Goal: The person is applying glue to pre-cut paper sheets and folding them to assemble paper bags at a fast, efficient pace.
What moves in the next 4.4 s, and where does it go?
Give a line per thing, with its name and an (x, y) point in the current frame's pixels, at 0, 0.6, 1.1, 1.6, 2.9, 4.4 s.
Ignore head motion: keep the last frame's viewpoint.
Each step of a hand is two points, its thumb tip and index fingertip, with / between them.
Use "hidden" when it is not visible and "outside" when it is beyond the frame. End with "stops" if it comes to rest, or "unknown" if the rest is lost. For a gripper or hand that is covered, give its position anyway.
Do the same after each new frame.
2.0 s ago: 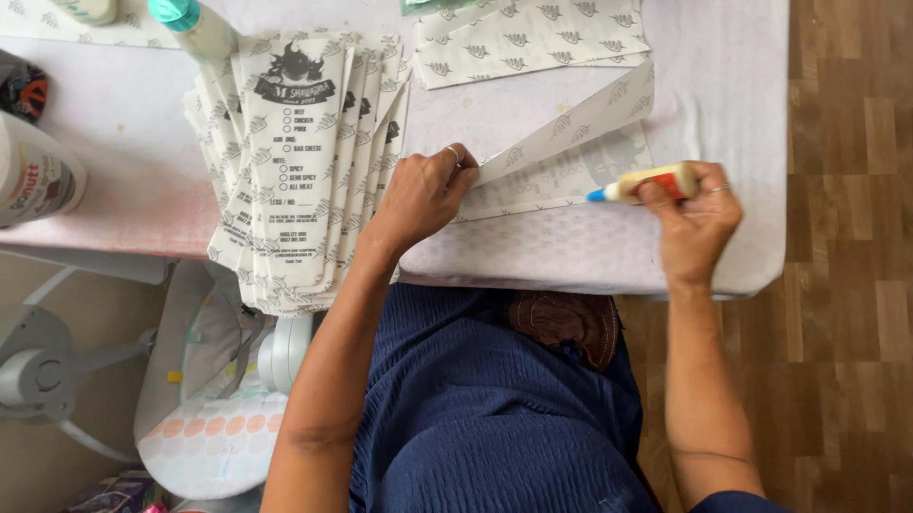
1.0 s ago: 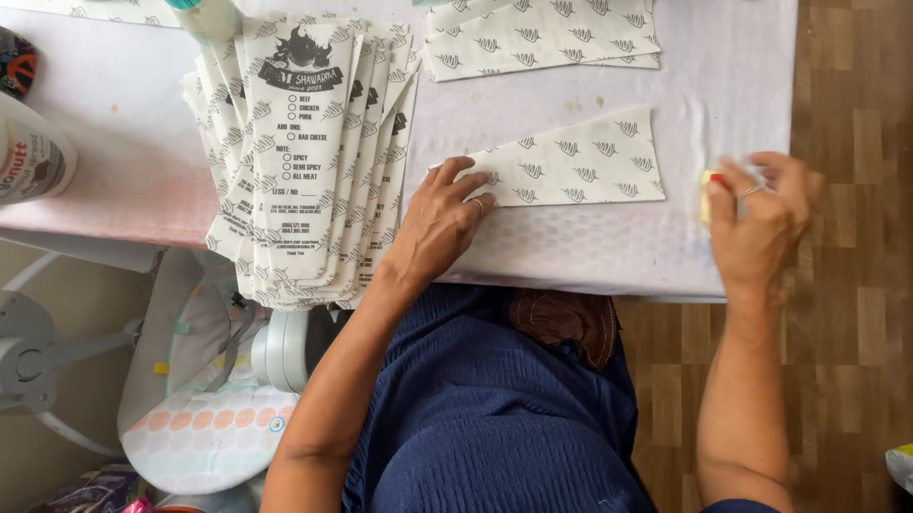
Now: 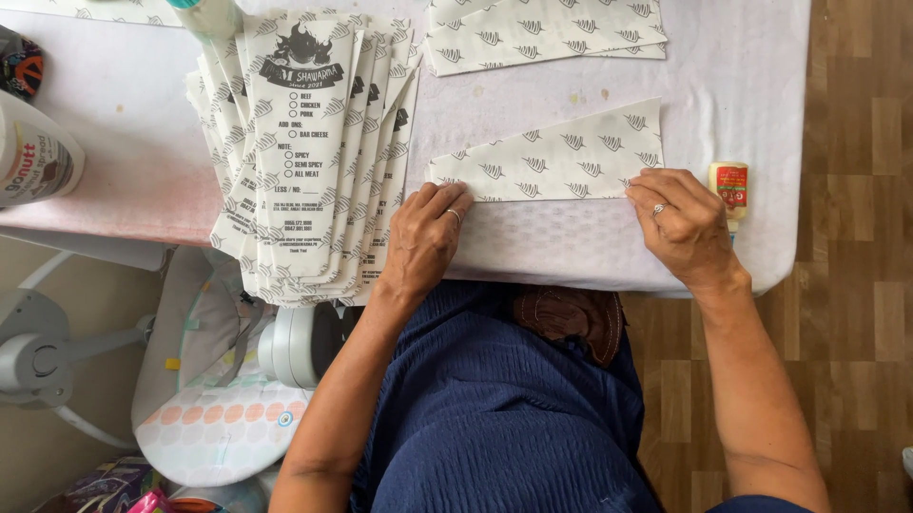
glue bottle with blue tip: (729, 194) (729, 194) (729, 194) (729, 194) (729, 194) (773, 178)
printed tapered paper bag: (553, 160) (550, 159) (551, 163) (550, 162) (292, 132) (295, 171)
printed tapered paper bag: (546, 30) (546, 30) (546, 30) (546, 30) (559, 147) (594, 144)
left hand: (463, 201)/(468, 201) (471, 221)/(484, 204) (542, 171)/(546, 150) (450, 192)/(434, 159) (268, 161)/(215, 130) (504, 149)/(495, 158)
right hand: (638, 186)/(632, 194) (590, 191)/(595, 182) (564, 197)/(583, 121) (586, 194)/(637, 109) (531, 179)/(576, 101) (755, 167)/(794, 175)

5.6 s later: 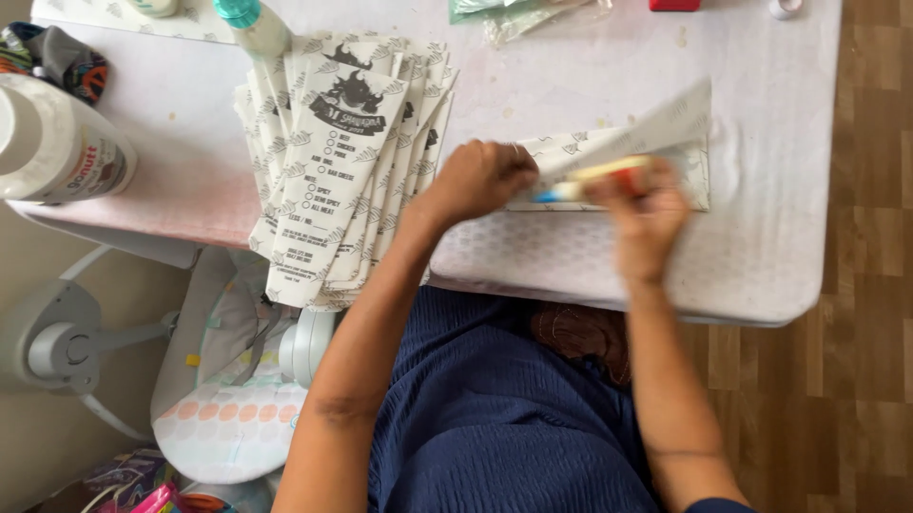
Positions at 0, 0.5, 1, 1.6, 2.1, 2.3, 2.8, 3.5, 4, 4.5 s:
glue bottle with blue tip: (606, 181) (768, 201) (768, 201) (768, 201) (783, 200) (779, 210) (803, 205) (700, 192) (768, 204) (559, 182)
printed tapered paper bag: (621, 154) (601, 169) (595, 174) (594, 172) (528, 209) (347, 160) (346, 174) stops
printed tapered paper bag: (592, 143) (592, 143) (592, 143) (592, 143) (592, 143) (592, 143) (606, 160) (618, 159) (622, 159) (614, 145)
left hand: (538, 185)/(537, 174) (505, 197)/(543, 194) (496, 241)/(503, 200) (566, 262)/(558, 199) (466, 248)/(451, 204) (328, 209)/(295, 172) (544, 195)/(556, 164) (539, 157)/(534, 158) (539, 151)/(534, 156) (535, 139)/(531, 150)
right hand: (601, 173)/(633, 178) (668, 207)/(666, 182) (644, 244)/(652, 204) (710, 225)/(725, 202) (768, 207)/(816, 175) (746, 215)/(766, 212) (800, 205)/(826, 203) (686, 189)/(712, 182) (767, 199)/(792, 202) (553, 182)/(570, 181)

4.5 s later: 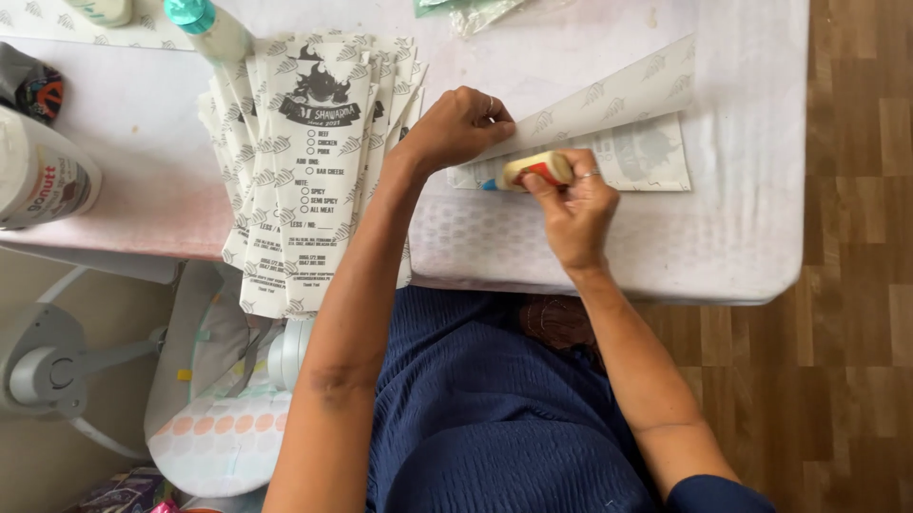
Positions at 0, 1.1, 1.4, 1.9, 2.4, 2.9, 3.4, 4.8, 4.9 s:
glue bottle with blue tip: (534, 172) (740, 195) stops
printed tapered paper bag: (588, 131) (577, 151) (558, 154) (562, 183) (364, 172) (302, 197) (296, 202) (189, 223) (121, 188)
stack of printed paper bags: (311, 175) (311, 175) (311, 175) (311, 175) (311, 175) (310, 178) (305, 172) (213, 178) (135, 137)
baby bottle with teal cap: (208, 27) (208, 27) (208, 27) (208, 27) (208, 27) (208, 27) (208, 27) outside outside
left hand: (508, 130)/(505, 141) (491, 227)/(476, 165) (566, 208)/(537, 133) (565, 278)/(526, 168) (337, 219)/(315, 185) (261, 166)/(226, 200) (292, 189)/(244, 199) (187, 221)/(104, 180) (131, 192)/(0, 144)
right hand: (528, 173)/(545, 170) (617, 226)/(662, 163) (578, 191)/(594, 122) (609, 168)/(653, 105) (575, 167)/(565, 152) (307, 228)/(356, 162) (313, 233)/(353, 155) outside outside

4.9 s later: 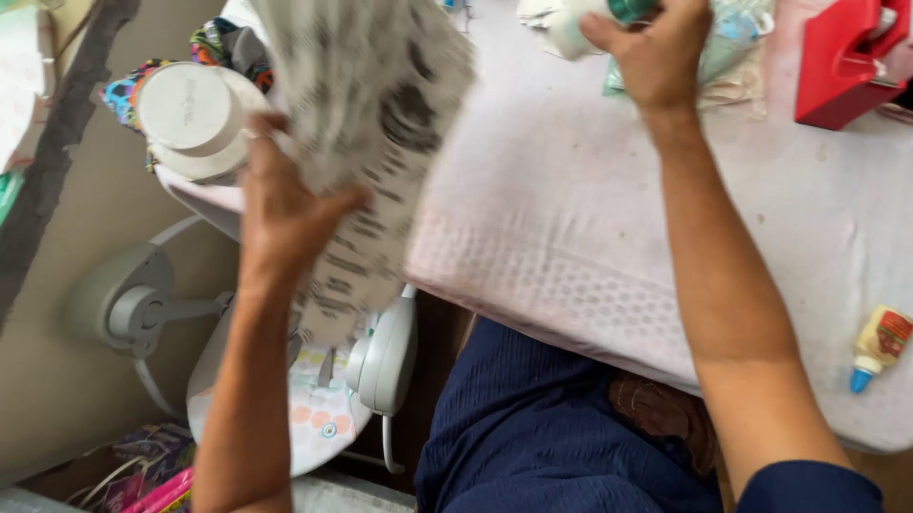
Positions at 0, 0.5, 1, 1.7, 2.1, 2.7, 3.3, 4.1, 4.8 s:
glue bottle with blue tip: (880, 343) (880, 343) (880, 343) (880, 343) (880, 343) (880, 343) (880, 343) (883, 215) outside
stack of printed paper bags: (364, 143) (377, 140) (392, 148) (356, 158) stops
baby bottle with teal cap: (599, 21) (846, 101) (800, 72) (793, 77) (793, 77) (793, 77) (793, 77) (793, 77) hidden
printed tapered paper bag: hidden hidden hidden (635, 198) (722, 231) (714, 245) (707, 243) (746, 252) (767, 248)
small bunch of printed paper bags: hidden hidden hidden (550, 177) (561, 200) stops
left hand: (369, 195)/(294, 131) (460, 182)/(421, 120) (404, 170)/(396, 126) (569, 214)/(552, 168) (646, 335)/(656, 317) (666, 354)/(670, 348) (658, 346)/(666, 341) (690, 356)/(719, 337) (712, 355)/(742, 332)
right hand: (576, 20)/(622, 10) (813, 106)/(896, 77) (774, 87)/(888, 24) (578, 303)/(602, 251) (656, 347)/(665, 321) (674, 362)/(683, 357) (670, 350)/(690, 348) (856, 233)/(893, 231) (747, 359)/(764, 341)

